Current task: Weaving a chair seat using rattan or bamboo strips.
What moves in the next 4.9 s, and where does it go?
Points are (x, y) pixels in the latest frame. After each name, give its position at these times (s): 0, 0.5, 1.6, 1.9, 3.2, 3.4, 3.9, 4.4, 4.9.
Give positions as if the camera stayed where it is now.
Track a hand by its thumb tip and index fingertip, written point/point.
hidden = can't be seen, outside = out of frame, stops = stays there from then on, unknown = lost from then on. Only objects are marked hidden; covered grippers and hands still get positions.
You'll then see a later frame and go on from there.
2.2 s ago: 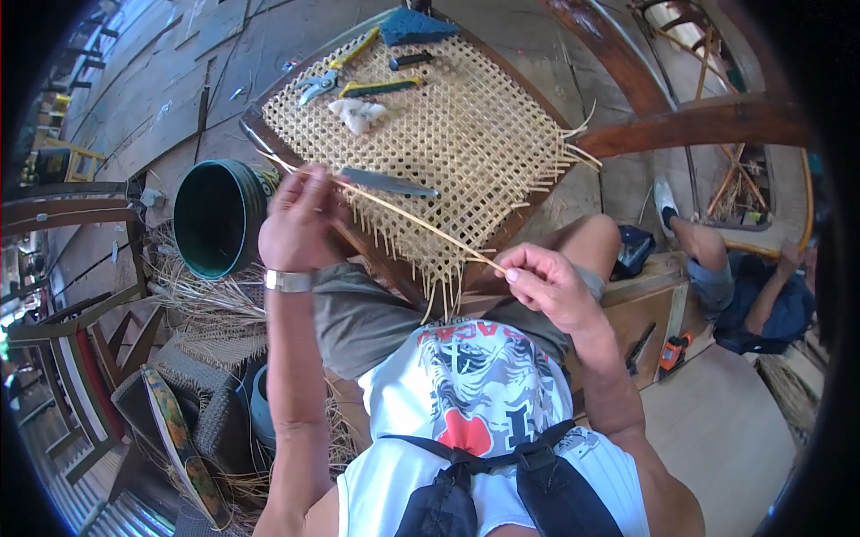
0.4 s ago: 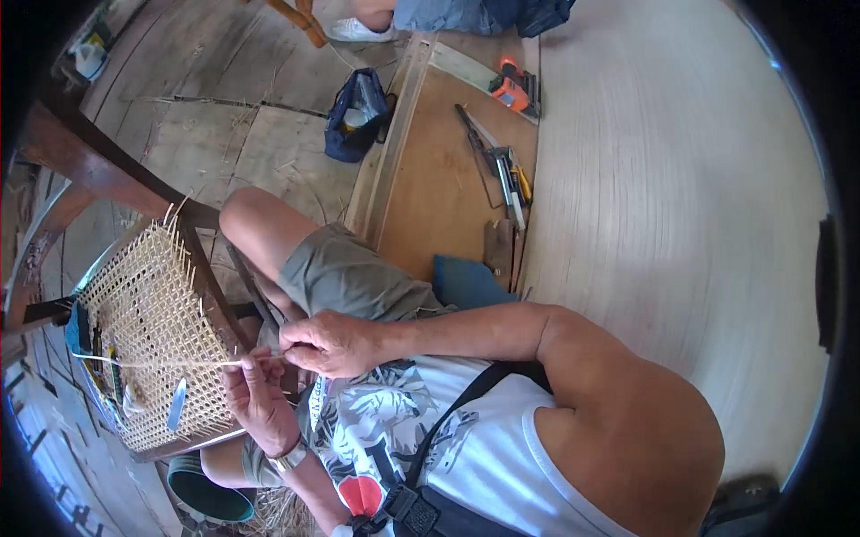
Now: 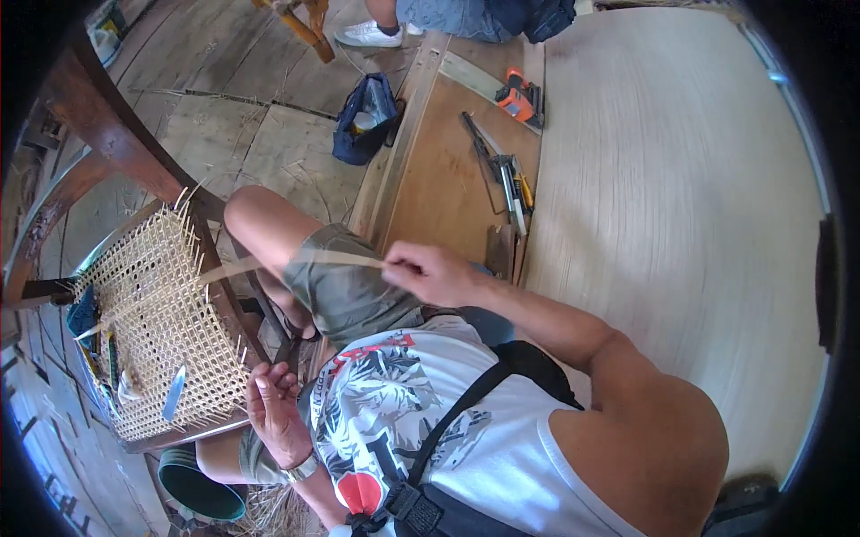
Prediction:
long thin rattan strip: (269, 262) (247, 327) (177, 336) (174, 375) (165, 469) hidden hidden hidden (144, 393)
wooden block with metal blades: (500, 250) hidden (274, 299) (232, 361) (205, 388) stops
left hand: (261, 376)/(267, 357) (265, 341)/(273, 331) (260, 363)/(253, 356) (249, 378)/(252, 371) (189, 468)/(190, 462) (246, 480)/(241, 470) (181, 440)/(174, 429) (190, 414)/(175, 414) (202, 403)/(191, 399)
right hand: (379, 284)/(381, 285) (471, 256)/(487, 237) (317, 239)/(294, 277) (257, 305)/(254, 338) (238, 360)/(223, 342) (290, 257)/(284, 241) (541, 212)/(546, 213) (521, 187)/(523, 185) (266, 255)/(254, 245)

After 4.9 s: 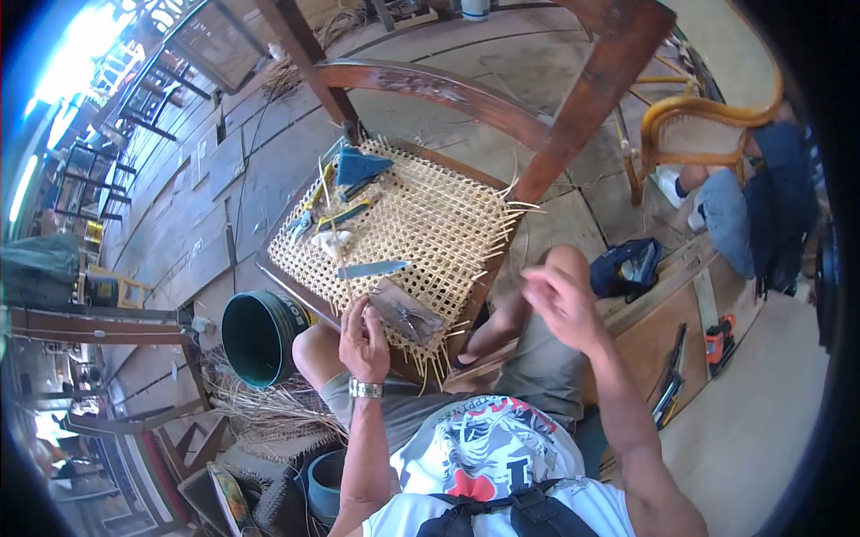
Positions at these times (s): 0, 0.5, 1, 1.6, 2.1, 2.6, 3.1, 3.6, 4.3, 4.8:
long thin rattan strip: (339, 255) (345, 239) (345, 247) (348, 257) (350, 247) (356, 248) (350, 242) (372, 267) (401, 383) (402, 310)
awl with dark round handle: (352, 133) (348, 122) (392, 186) (469, 305) (434, 337) (437, 339) stops
left hand: (371, 312)/(364, 300) (380, 312)/(368, 300) (386, 307)/(368, 295) (384, 302)/(368, 297) (387, 306)/(370, 296) (389, 312)/(374, 299) (394, 312)/(381, 303) (370, 321)/(364, 300) (352, 365)/(354, 346) (366, 301)/(370, 294)
right hand: (536, 295)/(533, 281) (335, 136)/(353, 119) (375, 160)/(387, 147) (465, 304)/(469, 292) (431, 348)/(430, 323) (347, 326)/(333, 291) (425, 264)/(428, 258) (572, 273)/(572, 263) (449, 414)/(434, 391) (460, 325)/(458, 320)

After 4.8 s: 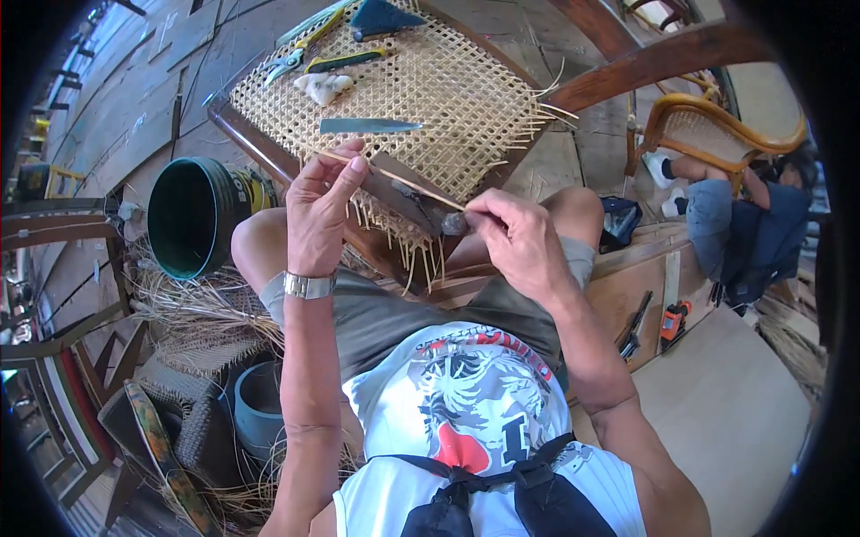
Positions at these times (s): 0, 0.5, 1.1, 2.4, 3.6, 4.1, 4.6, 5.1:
long thin rattan strip: (403, 181) (392, 180) (389, 167) (397, 187) (384, 213) (341, 203) (384, 186) (387, 180)
wooden block with metal blades: (410, 195) (410, 195) (410, 195) (410, 195) (396, 215) (398, 212) (408, 195) (408, 195)
flat steel knife blade: (370, 126) (370, 126) (370, 126) (370, 126) (320, 172) (328, 218) (336, 254) (398, 196)
left hand: (357, 161)/(361, 155) (358, 153)/(360, 153) (357, 144)/(360, 145) (343, 136)/(327, 135) (321, 202)/(308, 194) (355, 215)/(341, 211) (334, 259)/(342, 258) (384, 206)/(378, 216)
right hand: (474, 215)/(471, 208) (480, 234)/(477, 228) (480, 234)/(472, 224) (469, 235)/(466, 226) (461, 230)/(457, 226) stops

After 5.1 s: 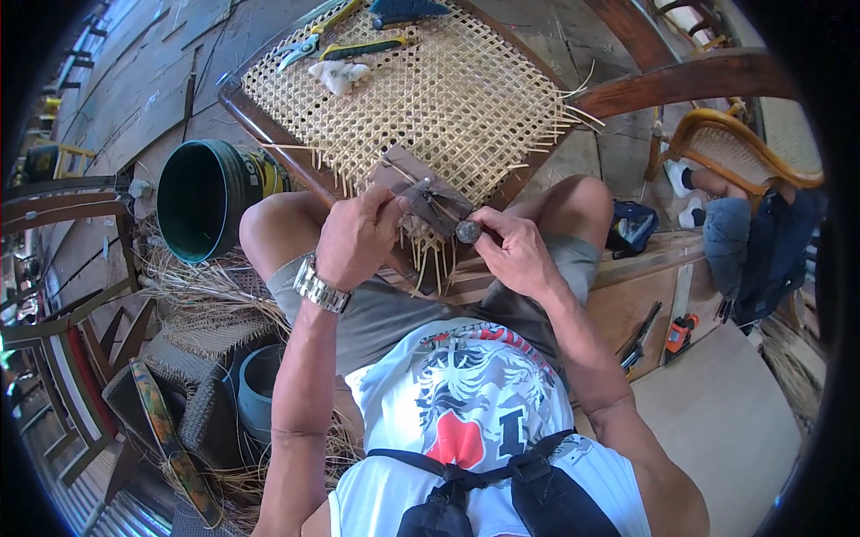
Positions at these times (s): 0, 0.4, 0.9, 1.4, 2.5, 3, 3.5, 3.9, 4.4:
long thin rattan strip: (403, 173) (403, 174) (404, 175) (403, 176) (487, 253) (506, 267) (398, 175) (396, 177) (496, 258)
right hand: (476, 232)/(470, 228) (476, 237)/(468, 229) (479, 228)/(477, 227) (479, 235)/(480, 230) (540, 267)/(535, 245) (584, 324)/(584, 329) (478, 237)/(474, 243) (473, 237)/(477, 254) (529, 282)/(542, 300)

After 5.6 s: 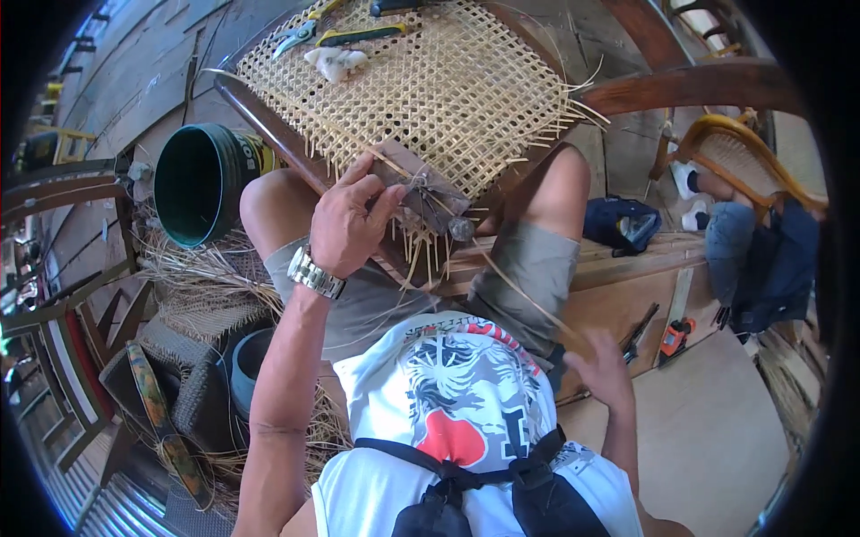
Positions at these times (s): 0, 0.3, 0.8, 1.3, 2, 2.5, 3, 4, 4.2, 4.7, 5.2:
long thin rattan strip: (504, 275) (385, 158) (507, 271) (530, 229) (459, 213) (511, 259) (485, 246) (453, 208) (519, 261) (612, 289) (601, 284)
flat steel knife blade: (411, 184) (411, 181) (412, 184) (411, 183) (412, 185) (412, 183) (411, 179) (414, 180) (413, 182) (379, 207) (409, 187)
left hand: (399, 194)/(380, 199) (399, 191)/(380, 192) (399, 191)/(379, 194) (398, 192)/(378, 196) (398, 193)/(379, 201) (398, 191)/(379, 194) (398, 188)/(380, 191) (398, 188)/(377, 194) (398, 190)/(378, 196) (397, 219)/(366, 192) (385, 188)/(396, 163)
right hand: (578, 344)/(588, 327) (475, 227)/(475, 235) (567, 330)/(571, 338) (676, 440)/(729, 362) (488, 247)/(491, 233) (555, 305)/(552, 301) (501, 241)/(499, 231) (480, 235)/(482, 234) (575, 312)/(575, 315) (618, 334)/(613, 334) (614, 323)/(612, 322)

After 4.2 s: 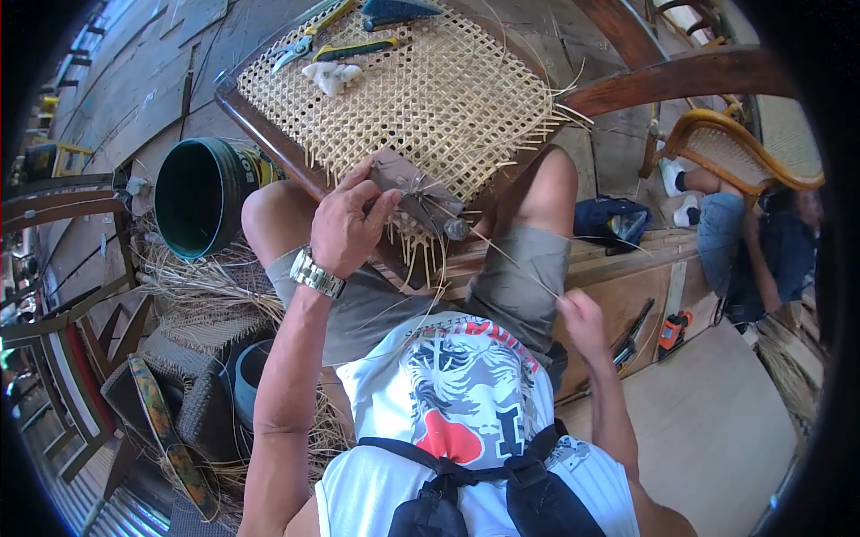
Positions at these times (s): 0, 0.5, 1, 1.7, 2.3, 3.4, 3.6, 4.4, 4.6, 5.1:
long thin rattan strip: (513, 263) (606, 286) (594, 280) (596, 265) (481, 302) (573, 246) (523, 249) (448, 269) (411, 245) (374, 238)
flat steel knife blade: (408, 189) (377, 214) (405, 193) (187, 183) (316, 308) (541, 251) (372, 310) (361, 251) (361, 256) (362, 271)
left hand: (394, 198)/(376, 204) (394, 224)/(364, 200) (382, 196)/(391, 171) (199, 187)/(198, 201) (295, 322)/(294, 308) (543, 266)/(544, 284) (374, 319)/(374, 323) (357, 274)/(354, 262) (215, 190)/(210, 191) (358, 273)/(371, 247)
right hand: (571, 310)/(571, 313) (615, 329)/(609, 330) (610, 317)/(608, 317) (601, 312)/(599, 315) (539, 305)/(536, 306) (594, 226)/(590, 224) (605, 207)/(603, 206) (518, 291)/(512, 287) (551, 289)/(550, 293) (495, 273)/(497, 275)

